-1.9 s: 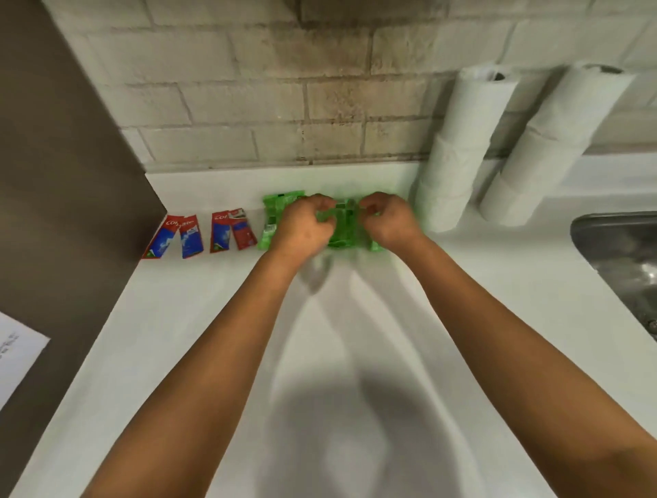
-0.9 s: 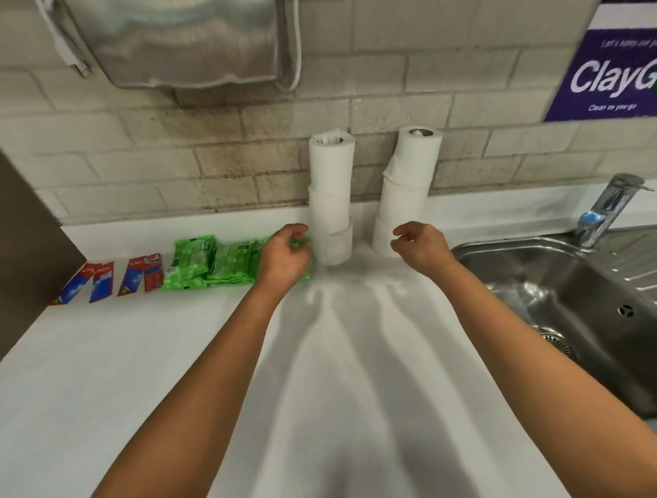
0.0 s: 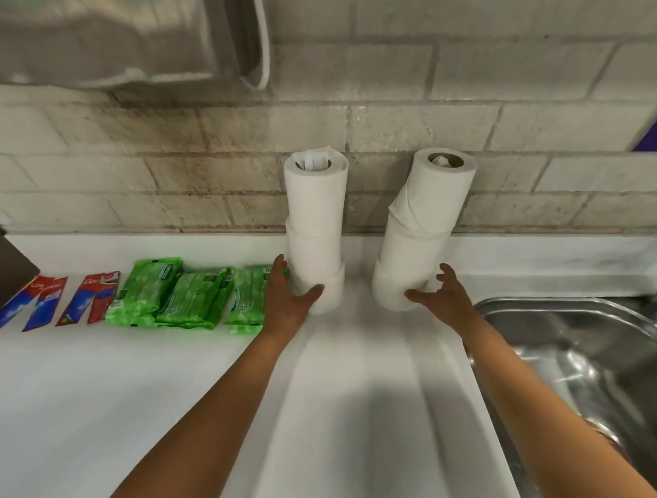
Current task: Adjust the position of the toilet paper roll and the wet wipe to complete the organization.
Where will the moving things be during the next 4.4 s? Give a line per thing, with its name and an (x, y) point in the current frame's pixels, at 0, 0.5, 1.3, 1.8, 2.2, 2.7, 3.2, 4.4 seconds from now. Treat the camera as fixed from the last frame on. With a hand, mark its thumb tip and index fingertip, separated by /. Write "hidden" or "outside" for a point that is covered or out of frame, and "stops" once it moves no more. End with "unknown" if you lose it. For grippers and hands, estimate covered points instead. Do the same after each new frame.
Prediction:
stack of white toilet paper rolls: (315, 232) (317, 224) (333, 227) stops
stack of white toilet paper rolls: (420, 230) (420, 226) (397, 227) (393, 225) stops
left hand: (322, 289)/(281, 259) (332, 280)/(308, 253) (340, 258)/(299, 219) (350, 255)/(317, 218) (337, 208)/(297, 181) (355, 201)/(313, 170) (353, 207)/(317, 174) (344, 258)/(322, 232)
right hand: (405, 293)/(440, 264) (400, 294)/(417, 268) (379, 276)/(413, 227) (368, 266)/(391, 228) (385, 223)/(428, 189) (372, 210)/(398, 184) (373, 215)/(397, 184) (374, 260)/(391, 226)

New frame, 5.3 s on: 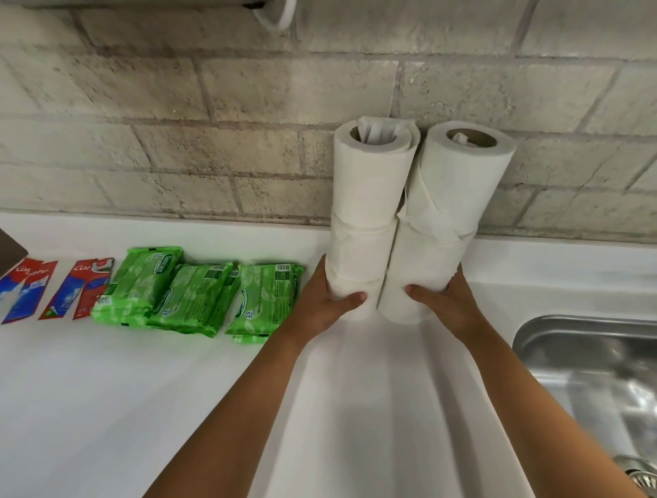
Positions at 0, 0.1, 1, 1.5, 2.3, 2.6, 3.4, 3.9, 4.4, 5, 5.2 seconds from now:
green wet wipe packs: (138, 285) (138, 285) (138, 285) (138, 285) (138, 285) (138, 285) (138, 285) (138, 285) (138, 285) (142, 285) (151, 286)
green wet wipe packs: (265, 301) (265, 301) (265, 301) (265, 301) (265, 301) (265, 301) (265, 301) (265, 301) (265, 301) (258, 297) (249, 295)
left hand: (364, 296)/(347, 255) (366, 291)/(341, 247) (366, 261)/(337, 223) (397, 197)/(357, 154) (356, 270)/(335, 231) (360, 269)/(339, 237) (254, 364)/(251, 330) (111, 369)/(124, 334) (124, 293)/(118, 271) (159, 277)/(129, 254) (165, 280)/(135, 256)
right hand: (405, 292)/(426, 247) (404, 291)/(436, 243) (421, 271)/(454, 228) (421, 216)/(450, 174) (452, 274)/(452, 255) (442, 275)/(443, 257) (350, 357)/(347, 341) (242, 373)/(247, 355) (247, 323)/(262, 302) (238, 306)/(264, 270) (227, 294)/(258, 267)

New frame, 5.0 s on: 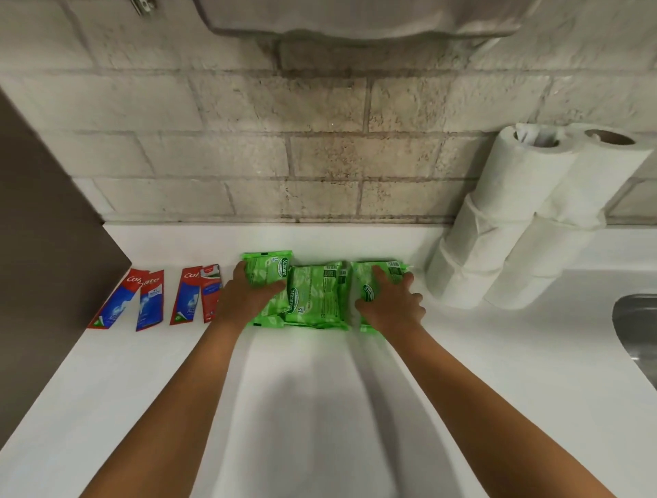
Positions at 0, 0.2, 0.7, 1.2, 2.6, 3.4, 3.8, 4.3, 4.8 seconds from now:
left hand: (286, 279)/(244, 260) (292, 282)/(250, 262) (303, 293)/(273, 255) (302, 289)/(291, 257) (276, 326)/(295, 259) (343, 324)/(350, 286) (335, 320)/(342, 280) (327, 314)/(345, 287) (356, 333)/(347, 283)
right hand: (360, 302)/(376, 268) (349, 292)/(369, 265) (309, 320)/(311, 272) (305, 310)/(311, 267) (308, 321)/(309, 263) (353, 314)/(359, 268) (362, 329)/(368, 270) (360, 324)/(368, 271) (356, 304)/(373, 263)

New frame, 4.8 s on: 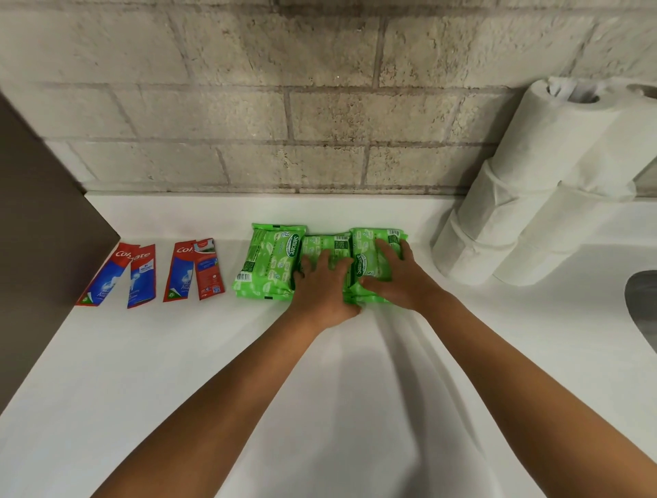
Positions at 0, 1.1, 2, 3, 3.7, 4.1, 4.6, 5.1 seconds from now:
left hand: (360, 310)/(351, 258) (294, 248)/(278, 227) (291, 257)/(278, 227) (302, 261)/(284, 231) (342, 291)/(346, 255) (347, 291)/(347, 247) (329, 286)/(351, 260) (327, 282)/(359, 264)
right hand: (361, 280)/(379, 237) (359, 263)/(373, 228) (351, 267)/(366, 231) (297, 292)/(309, 234) (357, 262)/(371, 235) (378, 254)/(399, 236) (391, 258)/(395, 260) (397, 258)/(405, 262)

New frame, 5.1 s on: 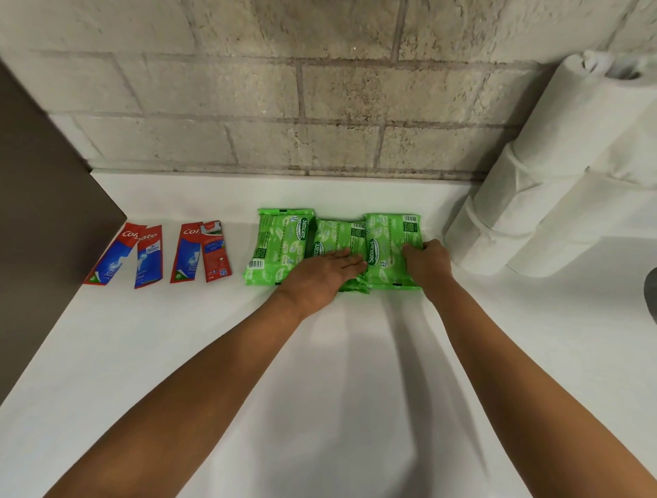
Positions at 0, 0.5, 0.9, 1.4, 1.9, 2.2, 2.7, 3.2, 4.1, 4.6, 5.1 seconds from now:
left hand: (335, 268)/(369, 251) (300, 230)/(278, 210) (314, 244)/(282, 209) (297, 221)/(273, 204) (286, 266)/(260, 232) (258, 227)/(267, 245) (317, 242)/(266, 217) (313, 241)/(258, 208) (306, 235)/(258, 203) (302, 228)/(259, 205) (292, 228)/(283, 209)
right hand: (407, 245)/(415, 250) (379, 247)/(394, 218) (376, 248)/(393, 220) (357, 263)/(393, 222) (358, 263)/(392, 221) (370, 256)/(397, 228) (367, 255)/(395, 228) (366, 257)/(394, 229) (367, 253)/(395, 227) (367, 244)/(396, 221) (320, 257)/(326, 221)

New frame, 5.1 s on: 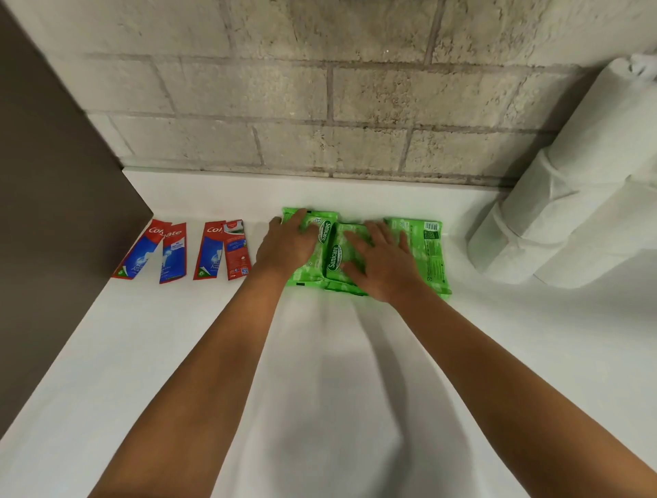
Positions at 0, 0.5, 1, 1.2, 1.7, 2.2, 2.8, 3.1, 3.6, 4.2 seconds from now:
left hand: (314, 229)/(306, 210) (330, 244)/(325, 215) (308, 221)/(288, 198) (322, 249)/(289, 223) (309, 242)/(286, 221) (304, 311)/(302, 291) (183, 342)/(196, 319) (136, 350)/(151, 329) (164, 294)/(176, 284) (200, 268)/(200, 254)
right hand: (341, 260)/(348, 224) (323, 272)/(337, 222) (385, 236)/(408, 208) (395, 262)/(417, 232) (406, 256)/(427, 231) (380, 293)/(376, 278) (254, 316)/(263, 297) (213, 345)/(227, 325) (209, 286)/(209, 281) (205, 291)/(229, 264)

